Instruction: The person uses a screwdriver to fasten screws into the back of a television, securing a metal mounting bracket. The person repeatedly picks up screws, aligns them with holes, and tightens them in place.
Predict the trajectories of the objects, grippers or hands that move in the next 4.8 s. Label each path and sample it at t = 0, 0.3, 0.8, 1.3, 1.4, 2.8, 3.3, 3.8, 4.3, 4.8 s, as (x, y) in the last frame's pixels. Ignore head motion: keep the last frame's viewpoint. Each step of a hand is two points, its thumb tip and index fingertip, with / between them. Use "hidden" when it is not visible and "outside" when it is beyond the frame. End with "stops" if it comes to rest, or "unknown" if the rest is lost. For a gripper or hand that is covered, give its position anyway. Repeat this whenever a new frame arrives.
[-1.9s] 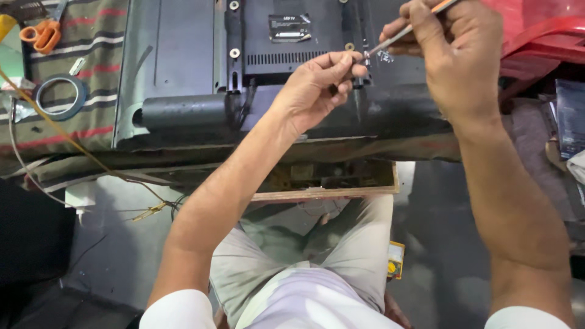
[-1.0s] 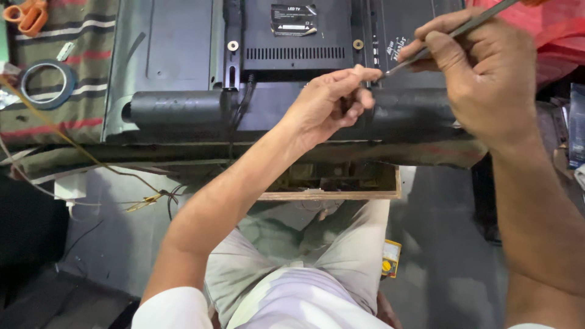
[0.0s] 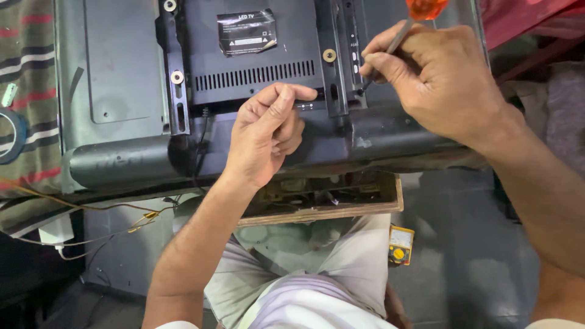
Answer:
orange-handled screwdriver: (402, 35) (394, 33) (368, 31) (384, 38) (379, 44) (399, 37) (397, 36) (379, 48) (370, 47) (495, 69)
left hand: (284, 91)/(307, 99) (281, 92)/(303, 98) (272, 90)/(294, 97) (258, 73)/(287, 78) (254, 72)/(282, 74) (268, 133)/(294, 98) (279, 131)/(296, 95) (271, 111)/(295, 115) (298, 120)/(325, 120) (390, 116)/(403, 117)
right hand: (376, 56)/(374, 59) (368, 59)/(367, 57) (362, 60)/(362, 57) (361, 51)/(361, 48) (358, 52)/(367, 50) (367, 41)/(364, 49) (369, 38)/(368, 52) (372, 40)/(367, 46) (361, 48)/(367, 58) outside/(535, 52)

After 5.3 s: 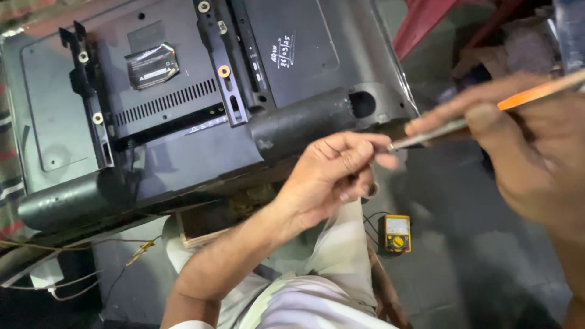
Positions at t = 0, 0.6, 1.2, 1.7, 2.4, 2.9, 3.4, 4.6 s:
orange-handled screwdriver: (507, 104) (497, 193) (492, 191) (519, 158) (523, 161) (432, 11) (386, 10) (381, 6)
small black screw: (384, 149) (436, 153) (432, 149) (426, 160) (409, 156) (361, 82) (349, 76) hidden
left hand: (365, 146)/(385, 142) (421, 163)/(429, 171) (411, 145)/(431, 165) (405, 146)/(432, 164) (389, 142)/(419, 151) (363, 150)/(394, 166) (271, 162)/(293, 179) (260, 96)/(284, 106)
right hand: (469, 101)/(432, 118) (523, 169)/(494, 179) (523, 172)/(491, 182) (566, 149)/(492, 161) (488, 157)/(459, 148) (391, 41)/(391, 44) (346, 60)/(356, 57) (344, 55)/(352, 48)

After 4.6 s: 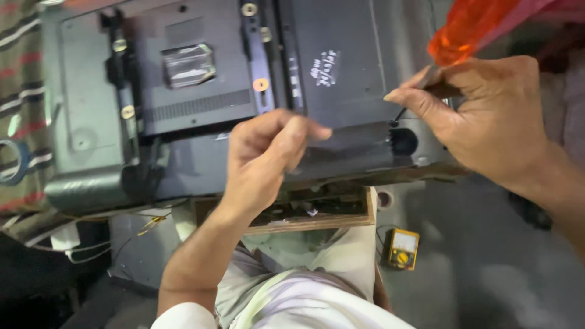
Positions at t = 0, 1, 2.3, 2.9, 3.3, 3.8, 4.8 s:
orange-handled screwdriver: (450, 48) (446, 79) (466, 65) (476, 65) (483, 61) (326, 214) (276, 230)
handful of small black screws: hidden (263, 186) (257, 208) (248, 214) hidden hidden (242, 192)
left hand: (297, 126)/(320, 137) (234, 153)/(274, 144) (231, 180)/(273, 161) (207, 175)/(263, 163) (236, 229)/(257, 169) (232, 199)/(240, 147) (218, 183)/(244, 151)
right hand: (395, 93)/(405, 86) (431, 79)/(419, 74) (460, 60)/(452, 59) (487, 39)/(471, 42) (499, 35)/(479, 29) (300, 212)/(315, 197) (235, 219)/(260, 204)

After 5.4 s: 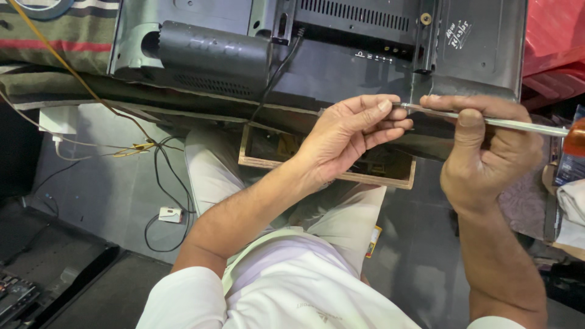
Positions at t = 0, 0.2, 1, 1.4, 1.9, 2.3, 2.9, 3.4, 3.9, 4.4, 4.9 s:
orange-handled screwdriver: (507, 123) (507, 123) (508, 126) (501, 108) (499, 117) (501, 132) (504, 103) (503, 99) (505, 99) (497, 24) outside
small black screw: (397, 104) (396, 105) (393, 104) (385, 96) (385, 94) (382, 95) (381, 97) (380, 97) (377, 97) (372, 45) (350, 22)
left hand: (380, 101)/(395, 101) (380, 103)/(397, 98) (376, 100)/(394, 97) (367, 94)/(387, 91) (370, 94)/(388, 86) (368, 90)/(386, 84) (367, 94)/(387, 96) (367, 96)/(388, 92) (365, 96)/(384, 94) (352, 78)/(382, 87) (347, 81)/(376, 87)
right hand: (467, 108)/(464, 108) (470, 107)/(468, 107) (459, 107)/(460, 103) (440, 89)/(432, 88) (435, 93)/(434, 90) (428, 102)/(425, 96) (454, 90)/(448, 86) (454, 87)/(448, 85) (442, 84)/(439, 85) (439, 16)/(437, 18) outside

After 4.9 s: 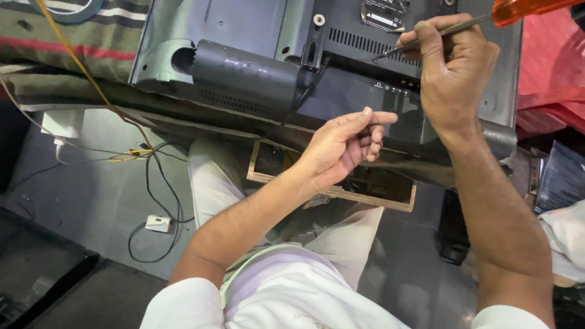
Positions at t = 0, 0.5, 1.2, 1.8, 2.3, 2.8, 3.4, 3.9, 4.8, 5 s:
orange-handled screwdriver: (475, 21) (459, 19) (424, 15) (413, 28) (418, 29) (418, 29) (412, 31) (412, 30) (425, 21) (428, 22)
handful of small black screws: (364, 134) (362, 136) (357, 135) (348, 128) stops
left hand: (366, 110)/(393, 118) (366, 111)/(391, 119) (362, 107)/(387, 111) (345, 102)/(373, 102) (346, 101)/(373, 100) (336, 90)/(374, 98) (331, 88)/(373, 97) stops
right hand: (426, 24)/(419, 29) (416, 23)/(407, 32) (401, 10)/(400, 23) (425, 6)/(409, 8) outside/(413, 17) (434, 5)/(413, 21) (422, 3)/(406, 20) (421, 6)/(402, 14) (406, 10)/(402, 24) (408, 8)/(405, 26)

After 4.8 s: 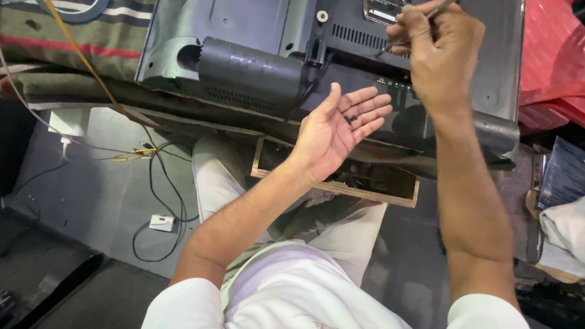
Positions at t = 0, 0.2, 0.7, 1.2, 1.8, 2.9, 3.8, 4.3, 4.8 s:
orange-handled screwdriver: (428, 16) (431, 16) (425, 14) (450, 25) (376, 72) (358, 94) (371, 95) (392, 93) (371, 95)
handful of small black screws: (351, 120) (351, 119) (351, 120) (352, 120) (355, 121) (348, 127) (342, 143) stops
left hand: (332, 83)/(375, 89) (333, 82)/(376, 88) (331, 82)/(375, 90) (324, 78)/(376, 86) (317, 76)/(380, 79) (319, 80)/(380, 76) (306, 81)/(383, 80) (308, 81)/(380, 78) (314, 82)/(380, 74)
right hand: (409, 4)/(405, 19) (412, 2)/(409, 21) (412, 0)/(405, 19) (436, 11)/(429, 19) (377, 120)/(371, 106) (367, 145)/(357, 128) (376, 142)/(371, 120) (382, 139)/(373, 127) (365, 136)/(362, 125)

